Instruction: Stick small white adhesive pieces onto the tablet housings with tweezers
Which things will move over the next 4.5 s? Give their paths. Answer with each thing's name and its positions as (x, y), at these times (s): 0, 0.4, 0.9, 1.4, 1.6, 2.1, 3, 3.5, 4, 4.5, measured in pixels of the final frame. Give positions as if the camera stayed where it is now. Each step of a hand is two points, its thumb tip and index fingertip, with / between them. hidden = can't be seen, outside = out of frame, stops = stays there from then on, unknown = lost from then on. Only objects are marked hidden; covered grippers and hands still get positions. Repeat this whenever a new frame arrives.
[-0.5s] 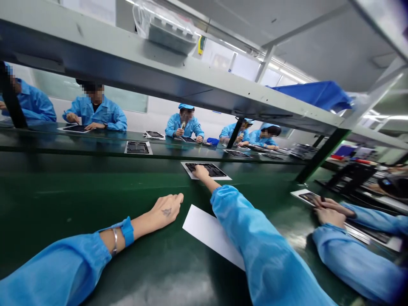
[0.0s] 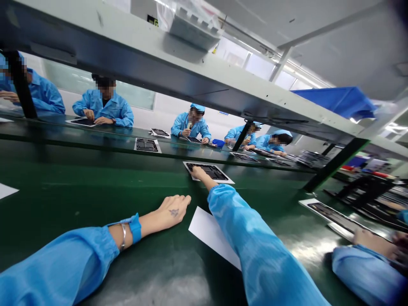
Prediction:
black tweezers: hidden hidden (246, 279) (335, 272) (344, 269) (273, 236) (264, 229) (262, 229) (285, 222) (199, 215)
black tablet housing on white foam sheet: (209, 173) (189, 182) (166, 243) outside outside stops
small white adhesive strip: hidden hidden hidden hidden hidden hidden hidden (257, 243) (257, 226) (179, 236)
left hand: (184, 207)/(187, 207) (168, 187)/(176, 180) (161, 302)/(189, 271) unknown
right hand: (188, 174)/(190, 171) (184, 186)/(184, 186) (252, 276)/(229, 263) (332, 244)/(293, 241) (347, 236)/(309, 243) (268, 234)/(261, 233) (257, 223)/(258, 230) (256, 222)/(256, 230) (281, 217)/(269, 220) (197, 211)/(193, 219)

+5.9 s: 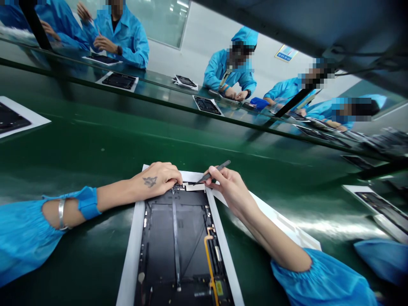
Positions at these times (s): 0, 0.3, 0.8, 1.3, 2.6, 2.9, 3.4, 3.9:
black tweezers: (214, 172) (214, 172) (214, 172) (214, 172) (205, 187) (206, 186) (225, 179) (225, 179)
right hand: (209, 166)/(209, 182) (209, 166)/(209, 182) (208, 166)/(209, 183) (208, 166)/(209, 183) (198, 185)/(191, 187) (199, 185)/(192, 186) (221, 173)/(215, 180) (220, 174)/(213, 180)

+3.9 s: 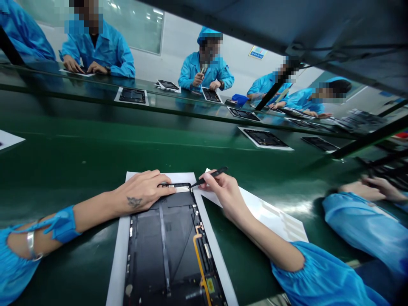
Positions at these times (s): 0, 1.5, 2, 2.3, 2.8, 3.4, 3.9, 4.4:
black tweezers: (209, 177) (204, 183) (217, 173) (227, 168) (220, 181) (189, 187) (229, 165) (223, 171)
black tablet housing on white foam sheet: (169, 247) (169, 247) (169, 247) (169, 247) (169, 247) (169, 247) (169, 212) hidden
small white adhesive strip: (182, 190) (180, 191) (181, 191) (181, 191) (181, 191) (181, 191) (174, 152) hidden
left hand: (161, 189)/(174, 191) (160, 188)/(172, 191) (169, 185)/(171, 187) (173, 188)/(176, 186) (182, 183)/(181, 182) (158, 183)/(160, 184) (145, 146)/(137, 149) unknown
right hand: (203, 173)/(199, 180) (197, 182)/(192, 187) (212, 170)/(205, 173) (222, 163)/(213, 168) (211, 176)/(203, 170) (186, 190)/(176, 190) (222, 158)/(213, 160) (211, 166)/(209, 168)

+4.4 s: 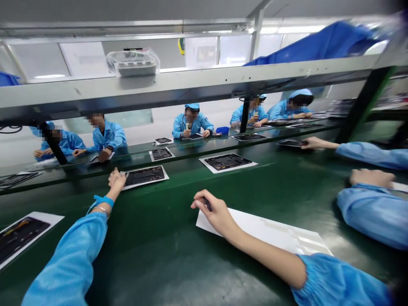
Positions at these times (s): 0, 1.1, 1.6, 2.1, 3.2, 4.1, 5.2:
black tweezers: (207, 203) hidden (227, 199) (342, 235) (351, 240) (350, 225) (188, 210)
black tablet housing on white foam sheet: (228, 162) (209, 168) (169, 235) (172, 297) stops
small white adhesive strip: hidden hidden hidden hidden (321, 253) (309, 233) (184, 233)
right hand: (196, 201)/(196, 204) (195, 174)/(193, 172) (220, 193)/(212, 186) (328, 227)/(325, 234) (327, 231)/(334, 246) (345, 221)/(336, 229) (180, 208)/(191, 221)

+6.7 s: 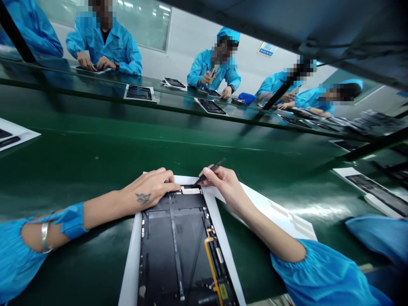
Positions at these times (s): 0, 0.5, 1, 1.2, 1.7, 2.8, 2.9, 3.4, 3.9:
black tweezers: (210, 173) (201, 185) (203, 185) (218, 176) (220, 177) (211, 183) (210, 183) (207, 185) (220, 182)
left hand: (165, 187)/(180, 190) (166, 187)/(178, 191) (167, 188)/(178, 192) (165, 188)/(182, 191) (166, 188)/(183, 191) (170, 194)/(185, 193) stops
right hand: (201, 169)/(200, 179) (191, 185)/(187, 187) (195, 183)/(192, 188) (212, 172)/(208, 179) (214, 173)/(209, 181) (206, 179)/(199, 184) (204, 181)/(197, 187) (200, 183)/(195, 192) (214, 179)/(209, 190)

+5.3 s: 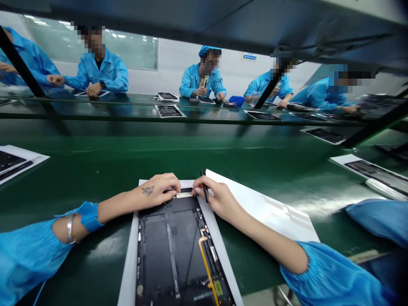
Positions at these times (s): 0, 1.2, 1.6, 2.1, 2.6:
black tweezers: (205, 184) (209, 180) (210, 180) (211, 175) (244, 166)
black tablet housing on white foam sheet: (175, 248) (175, 248) (175, 248) (176, 235) (154, 124)
left hand: (176, 191)/(178, 196) (167, 183)/(169, 187) (167, 190)/(178, 195) (167, 186)/(161, 188) (128, 114)/(124, 116)
right hand: (196, 187)/(195, 192) (204, 182)/(203, 177) (204, 181)/(203, 177) (207, 175)/(206, 170) (240, 158)/(230, 158)

